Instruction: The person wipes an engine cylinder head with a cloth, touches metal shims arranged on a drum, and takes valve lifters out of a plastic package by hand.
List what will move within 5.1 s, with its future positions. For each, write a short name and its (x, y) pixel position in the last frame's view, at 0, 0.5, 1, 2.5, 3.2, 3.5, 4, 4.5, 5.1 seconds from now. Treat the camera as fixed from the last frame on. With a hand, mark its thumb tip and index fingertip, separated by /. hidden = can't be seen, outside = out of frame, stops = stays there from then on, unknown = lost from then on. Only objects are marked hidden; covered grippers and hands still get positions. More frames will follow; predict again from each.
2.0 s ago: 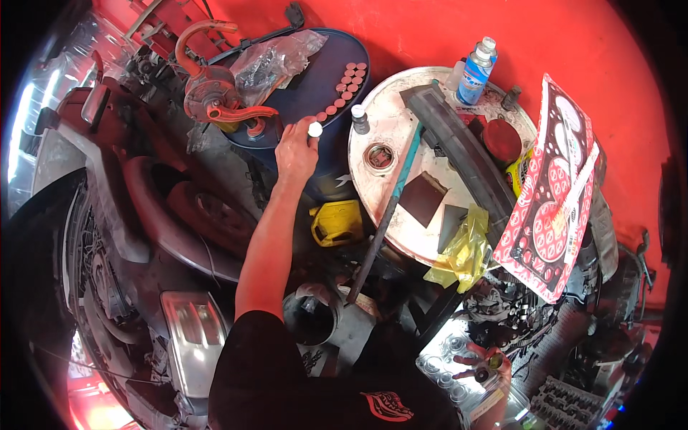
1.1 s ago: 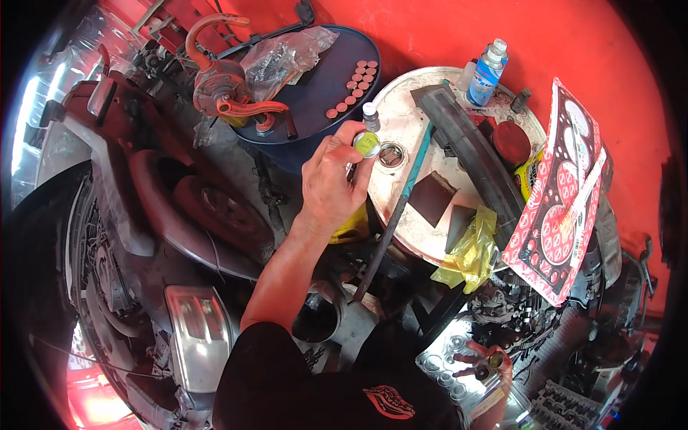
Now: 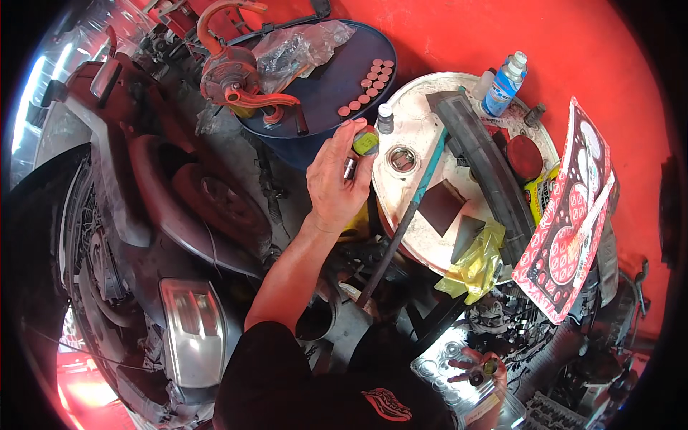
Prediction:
metal valve lifter with green-tinted top: (365, 142) (363, 140) (356, 137) (390, 195) (426, 340) (360, 312) (325, 120) hidden hidden
metal valve lifter: (350, 169) (353, 162) (346, 158) (380, 216) (401, 333) hidden hidden hidden hidden
metal valve lifter with green-tinted top: (490, 367) (493, 367) (496, 365) (495, 377) (505, 408) (504, 410) (496, 385) (498, 366) (497, 365)
metal valve lifter with green-tinted top: (476, 377) (480, 377) (483, 376) (482, 388) (492, 417) (492, 419) (484, 394) (486, 378) (485, 377)
clear plastic clamshell package: (463, 381) (467, 381) (470, 379) (469, 391) (484, 421) (485, 423) (467, 393) (467, 372) (467, 368)
left hand: (367, 151)/(350, 118) (373, 143)/(354, 131) (368, 138)/(347, 132) (407, 191)/(383, 179) (427, 305)/(407, 314) (367, 277)/(337, 265) (337, 119)/(322, 116) (343, 95)/(334, 90) (351, 94)/(348, 91)
right hand: (499, 361)/(485, 365) (503, 361)/(488, 364) (505, 360)/(489, 363) (504, 377)/(490, 375) (511, 407)/(500, 405) (508, 409)/(499, 409) (508, 367)/(496, 368) (505, 341)/(492, 343) (505, 339)/(491, 341)

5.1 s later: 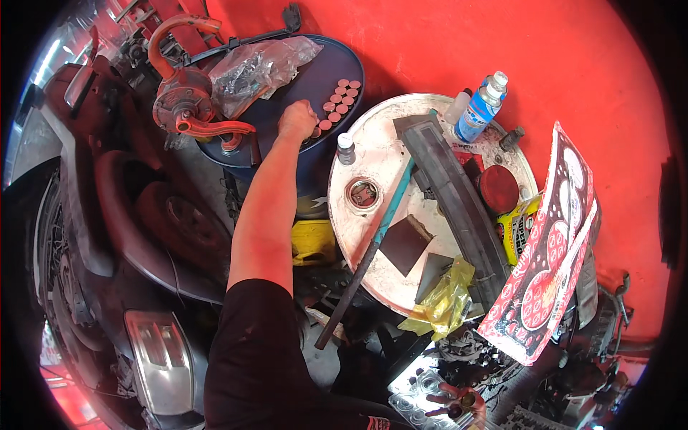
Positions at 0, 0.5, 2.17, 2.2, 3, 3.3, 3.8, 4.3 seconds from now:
metal valve lifter: hidden hidden (382, 368) (375, 359) (290, 206) (292, 123) hidden hidden
metal valve lifter with green-tinted top: (468, 399) (468, 399) (462, 428) (462, 428) (462, 412) (461, 410) (461, 403) (461, 398)
metal valve lifter with green-tinted top: (455, 411) (455, 410) outside outside (449, 422) (449, 419) (448, 413) (448, 408)
clear plastic clamshell package: (435, 403) (437, 403) outside outside outside (436, 428) (436, 421) (437, 416)
left hand: (314, 117)/(310, 115) (307, 113)/(311, 110) (393, 376)/(402, 353) (385, 368)/(391, 344) (319, 201)/(314, 191) (311, 122)/(303, 119) (314, 100)/(310, 94) (312, 100)/(309, 96)
right hand: (475, 374)/(460, 376) (479, 379)/(464, 380) (472, 427)/(454, 426) (472, 427)/(453, 425) (472, 410)/(453, 413) (467, 409)/(454, 408) (463, 397)/(452, 396) (463, 397)/(451, 396)

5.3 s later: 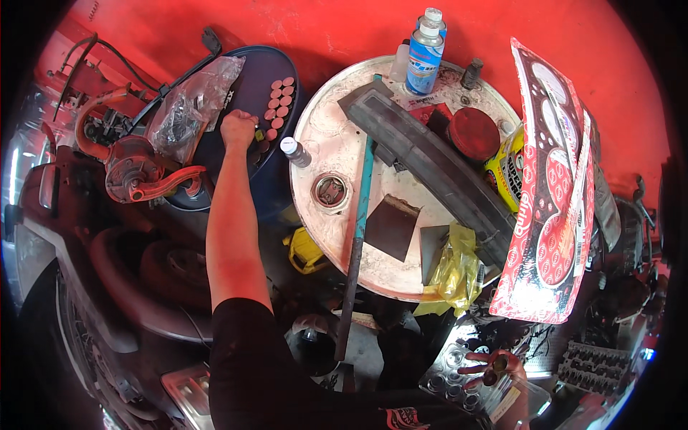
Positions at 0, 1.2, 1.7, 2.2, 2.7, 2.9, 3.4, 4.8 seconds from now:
metal valve lifter with green-tinted top: (499, 364) (504, 368) (505, 387) (520, 398) (534, 399) (547, 395) (541, 385) hidden
metal valve lifter with green-tinted top: (489, 377) (494, 384) (491, 403) (513, 414) (523, 414) (535, 412) hidden (507, 365)
clear plastic clamshell package: (478, 387) (486, 395) (495, 413) (517, 423) (519, 425) (531, 423) (533, 401) (486, 393)
left hand: (256, 117)/(248, 120) (206, 128)/(205, 120) (498, 400)/(513, 379) (514, 407)/(529, 391) (529, 408)/(539, 390) (537, 402)/(547, 395) (527, 415)/(524, 412) (260, 152)/(259, 141)
right hand: (504, 365)/(489, 365) (512, 367)/(496, 361) (503, 384)/(491, 378) (524, 397)/(511, 394) (542, 397)/(524, 395) (556, 391)/(537, 398) (546, 373)/(531, 374) (523, 358)/(496, 373)

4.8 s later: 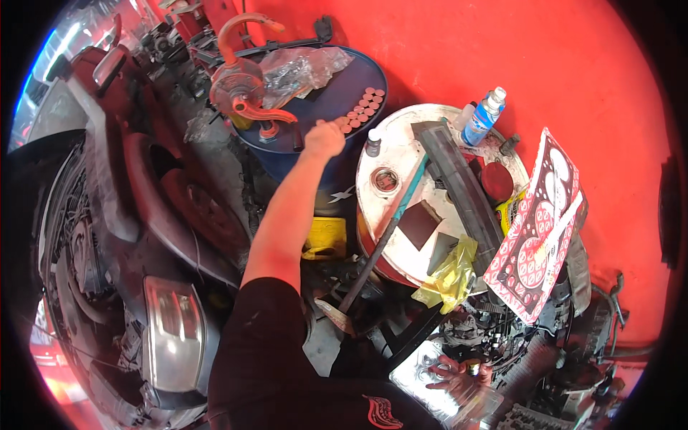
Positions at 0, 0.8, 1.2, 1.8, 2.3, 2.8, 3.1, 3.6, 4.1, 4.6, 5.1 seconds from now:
metal valve lifter with green-tinted top: (473, 368) (473, 369) (473, 369) (471, 367) (470, 365) (469, 366) (469, 363) (468, 359) (470, 372) (470, 364) (467, 392)
clear plastic clamshell package: (449, 389) (448, 386) (447, 384) (445, 383) (443, 383) (442, 383) (443, 381) (442, 379) (441, 392) (449, 387) (443, 418)
left hand: (339, 132)/(339, 124) (355, 122)/(357, 111) (360, 120)/(364, 104) (357, 104)/(363, 83) (328, 117)/(329, 111) (332, 116)/(332, 105) (329, 116)/(327, 103) (307, 117)/(301, 116) (325, 125)/(324, 123) (381, 159)/(375, 145) (459, 397)/(481, 383)

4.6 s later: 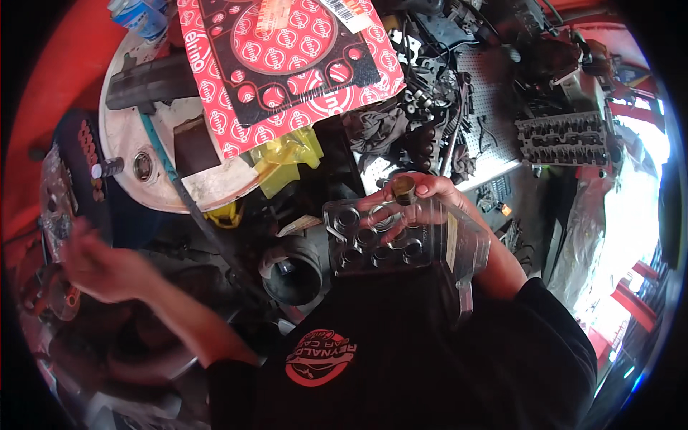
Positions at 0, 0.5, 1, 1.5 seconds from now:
metal valve lifter with green-tinted top: (403, 190) (438, 218) (427, 202) (468, 221)
clear plastic clamshell package: (409, 239) (449, 258) (506, 239) (483, 228)
left hand: (88, 227)/(80, 226) (437, 228)/(442, 196) (439, 204)/(432, 192) (474, 223)/(467, 219)
right hand: (424, 188)/(386, 195) (451, 216)/(412, 205) (540, 215)/(507, 207) (505, 207)/(501, 207)

